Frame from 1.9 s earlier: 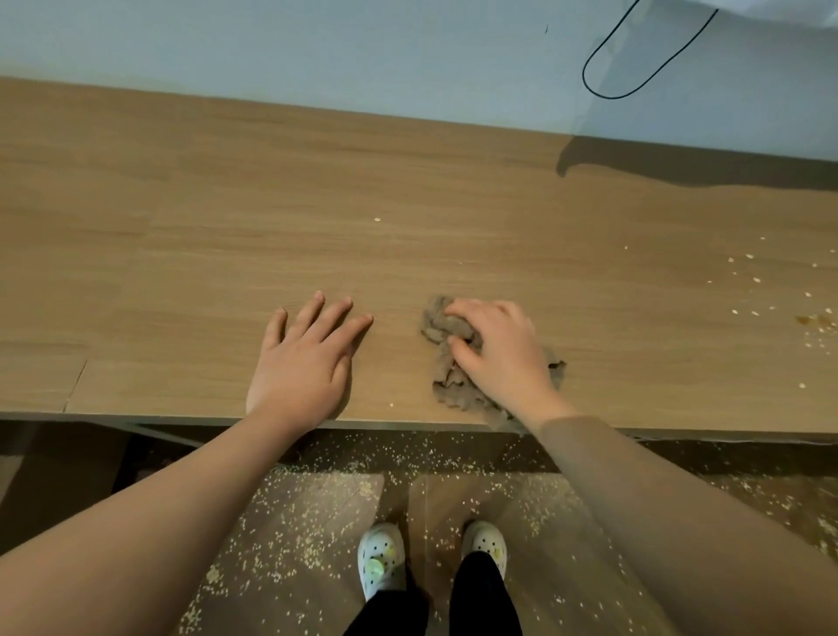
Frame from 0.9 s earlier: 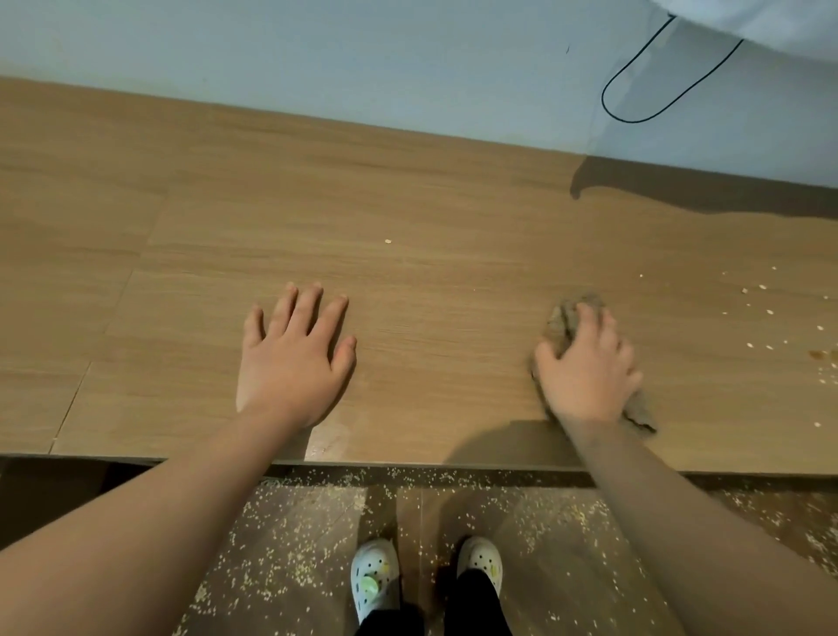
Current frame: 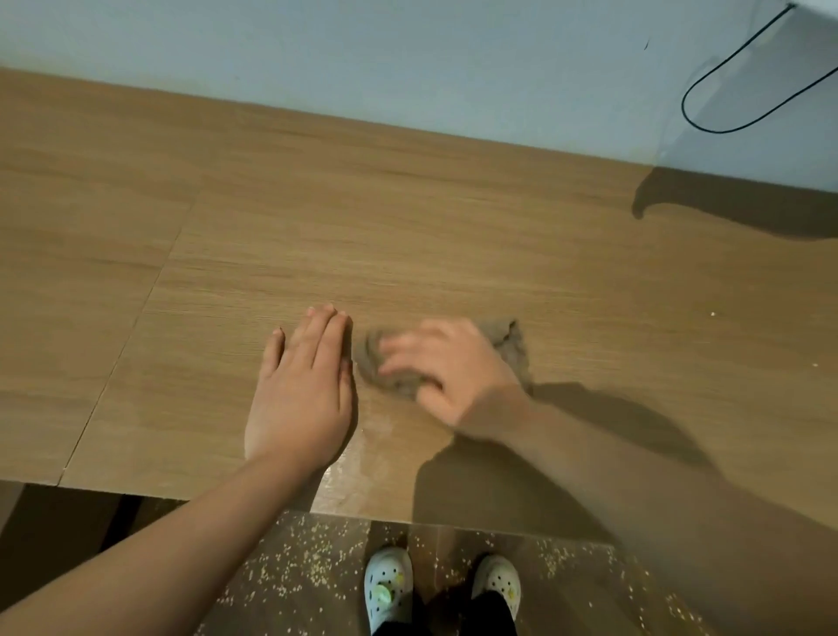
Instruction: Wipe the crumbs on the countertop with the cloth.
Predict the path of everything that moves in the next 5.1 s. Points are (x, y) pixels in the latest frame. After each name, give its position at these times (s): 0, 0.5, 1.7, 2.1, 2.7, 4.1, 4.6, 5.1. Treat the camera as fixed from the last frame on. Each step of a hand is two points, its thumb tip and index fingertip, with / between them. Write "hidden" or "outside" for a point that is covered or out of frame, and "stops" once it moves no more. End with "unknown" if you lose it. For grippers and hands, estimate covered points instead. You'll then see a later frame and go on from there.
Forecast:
gray-brown cleaning cloth: (432, 357) (451, 453) outside outside outside outside outside (825, 293)
left hand: (347, 354)/(343, 307) (346, 356)/(347, 311) (751, 432)/(704, 375) (746, 431)/(698, 375) (725, 378)/(673, 336) (731, 372)/(683, 334) (678, 338)/(635, 295) (704, 339)/(639, 290)
right hand: (417, 371)/(378, 369) (414, 457)/(372, 436) outside outside outside outside (826, 349)/(805, 314) (813, 273)/(790, 248)

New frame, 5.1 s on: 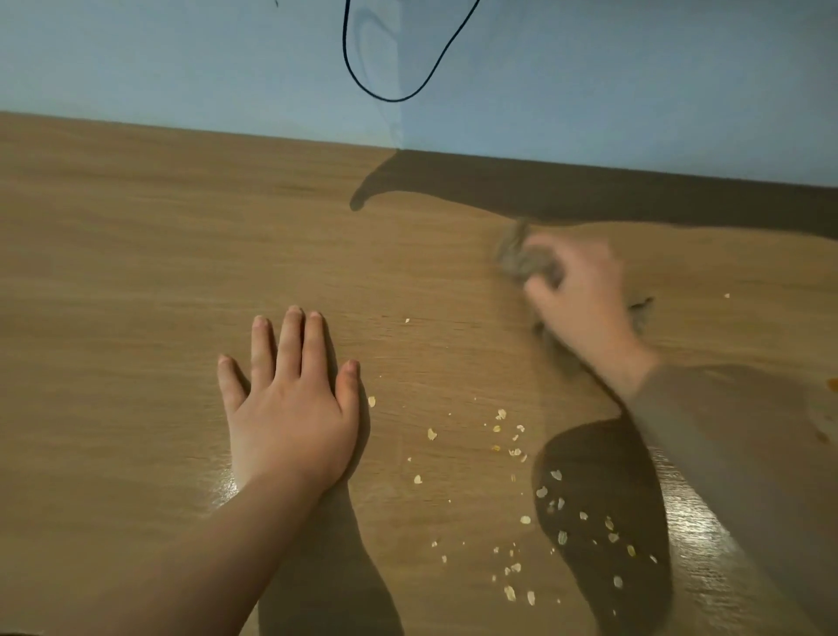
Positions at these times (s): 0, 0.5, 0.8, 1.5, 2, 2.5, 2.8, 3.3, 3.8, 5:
gray-brown cleaning cloth: (557, 288) (458, 290) (400, 175) (423, 294) (516, 420) (730, 542) (510, 570) (453, 535) (422, 434) outside
left hand: (345, 356)/(306, 297) (347, 355)/(311, 297) (346, 352)/(309, 295) (325, 346)/(309, 301) (352, 378)/(326, 321) (353, 416)/(347, 352) (346, 439)/(346, 369) (315, 473)/(317, 382) (287, 431)/(296, 369) outside/(308, 499)
right hand: (534, 266)/(521, 237) (439, 292)/(401, 270) (381, 171)/(364, 139) (372, 277)/(362, 283) (473, 393)/(452, 383) (722, 486)/(700, 447) (474, 530)/(466, 462) (410, 499)/(406, 435) (377, 405)/(367, 374) outside

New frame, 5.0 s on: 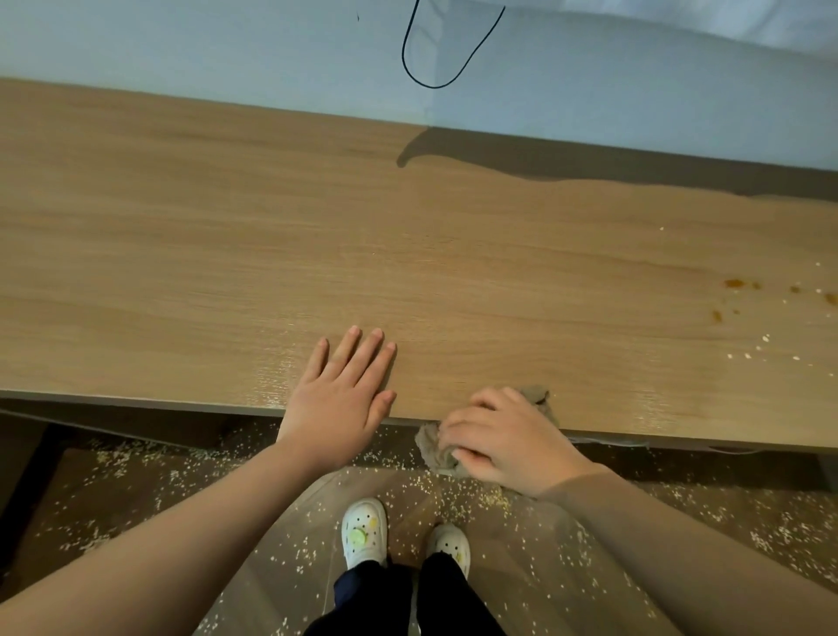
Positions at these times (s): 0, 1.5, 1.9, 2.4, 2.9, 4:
gray-brown cleaning cloth: (474, 435) (447, 314) (487, 418) (662, 386) (616, 409) (827, 400)
left hand: (393, 388)/(391, 333) (298, 301)/(299, 267) (337, 331)/(333, 290) (507, 367)/(503, 325) (502, 362)/(477, 316) (638, 347)/(628, 302)
right hand: (451, 453)/(437, 449) (421, 292)/(409, 267) (465, 397)/(441, 390) (647, 364)/(633, 341) (586, 431)/(544, 416) (808, 389)/(810, 356)

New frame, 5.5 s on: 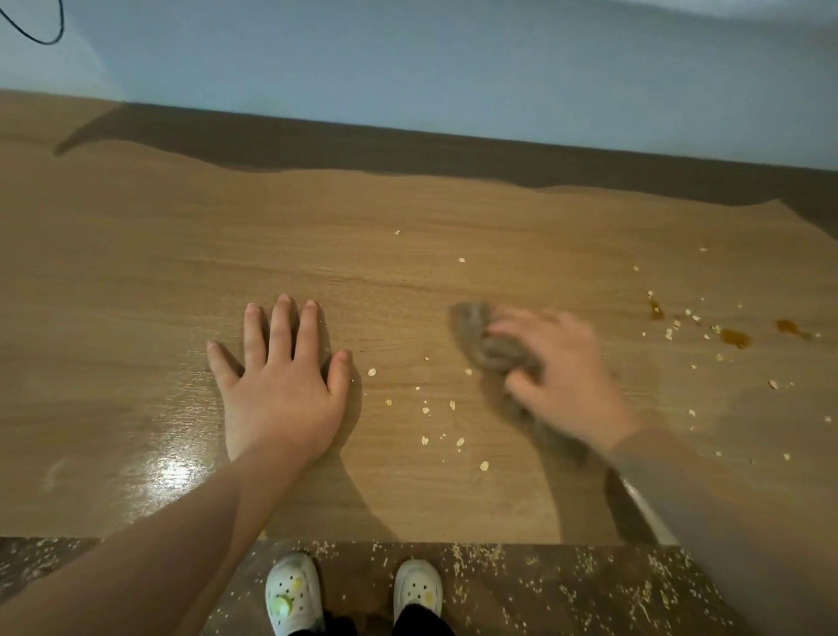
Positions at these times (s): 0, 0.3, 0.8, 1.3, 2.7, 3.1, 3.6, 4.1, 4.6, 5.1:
gray-brown cleaning cloth: (517, 367) (494, 275) (459, 277) (529, 212) (394, 237) (402, 373) (430, 459) (448, 478) (411, 447) (371, 412)
left hand: (338, 343)/(306, 290) (338, 341)/(308, 289) (327, 331)/(308, 287) (315, 323)/(306, 265) (289, 299)/(267, 254) (294, 299)/(272, 257) (298, 390)/(291, 312) (286, 427)/(288, 336) (213, 451)/(203, 354) (181, 412)/(181, 338)
right hand: (501, 360)/(479, 314) (479, 253)/(482, 218) (439, 263)/(429, 232) (521, 175)/(540, 166) (380, 223)/(349, 213) (392, 365)/(355, 362) (407, 438)/(361, 421) (420, 460)/(413, 399) (378, 419)/(375, 363) (337, 386)/(334, 340)

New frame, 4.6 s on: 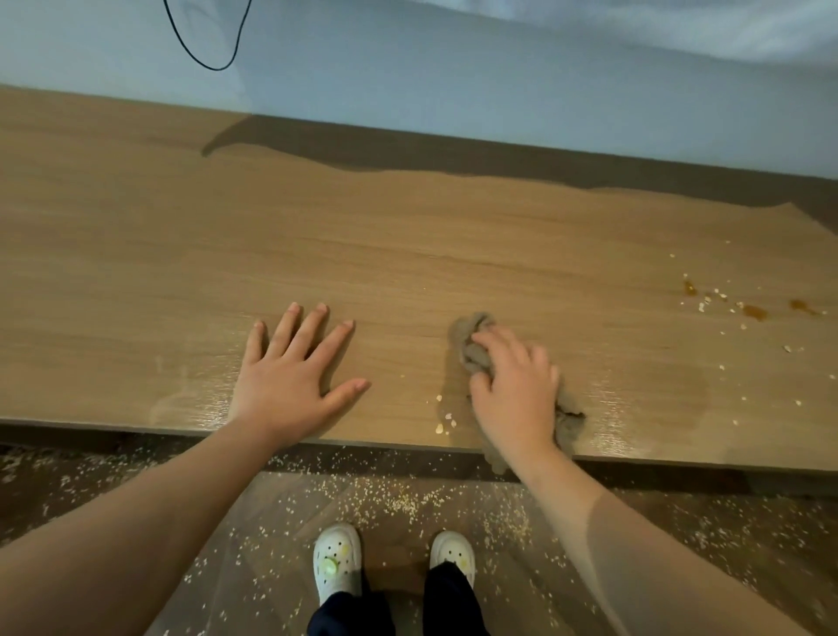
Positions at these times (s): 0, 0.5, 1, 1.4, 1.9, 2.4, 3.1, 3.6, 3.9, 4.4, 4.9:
gray-brown cleaning cloth: (504, 383) (470, 358) (442, 279) (461, 358) (497, 360) (374, 423) (505, 357) (620, 400) (643, 421) (639, 416) (659, 421)
left hand: (364, 376)/(346, 308) (338, 348)/(321, 298) (332, 353)/(323, 304) (325, 349)/(321, 298) (275, 361)/(270, 308) (245, 351)/(240, 306) (287, 352)/(280, 307) (467, 362)/(447, 316) (502, 369)/(481, 323) (518, 374)/(486, 322) (525, 380)/(507, 327)
right hand: (479, 361)/(473, 320) (443, 337)/(437, 303) (423, 267)/(413, 242) (437, 347)/(413, 324) (477, 332)/(479, 302) (346, 412)/(317, 409) (480, 326)/(506, 299) (598, 365)/(607, 330) (620, 414)/(597, 375) (618, 415)/(601, 376) (633, 408)/(624, 368)

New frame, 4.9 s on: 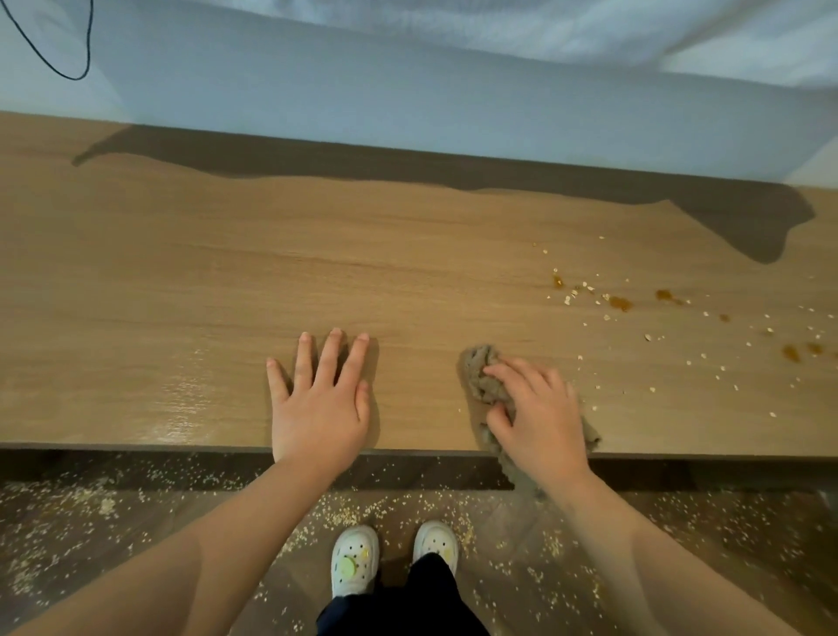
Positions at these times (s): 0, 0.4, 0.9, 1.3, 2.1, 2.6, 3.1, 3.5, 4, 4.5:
gray-brown cleaning cloth: (513, 413) (634, 413) (727, 395) (721, 366) (624, 341) (616, 283) (606, 229) (648, 197) (601, 206) (604, 262)
left hand: (364, 376)/(361, 325) (387, 372)/(384, 331) (484, 356)/(463, 321) (523, 317)/(489, 288) (529, 304)/(495, 273) (496, 277)/(458, 245) (500, 275)/(460, 239) (498, 275)/(460, 239) (496, 272)/(461, 238) (488, 273)/(460, 242)
right hand: (489, 402)/(483, 362) (624, 395)/(634, 360) (715, 374)/(739, 351) (728, 342)/(749, 316) (599, 322)/(579, 293) (600, 267)/(602, 234) (589, 218)/(593, 193) (636, 195)/(646, 182) (592, 202)/(584, 176) (575, 239)/(576, 216)

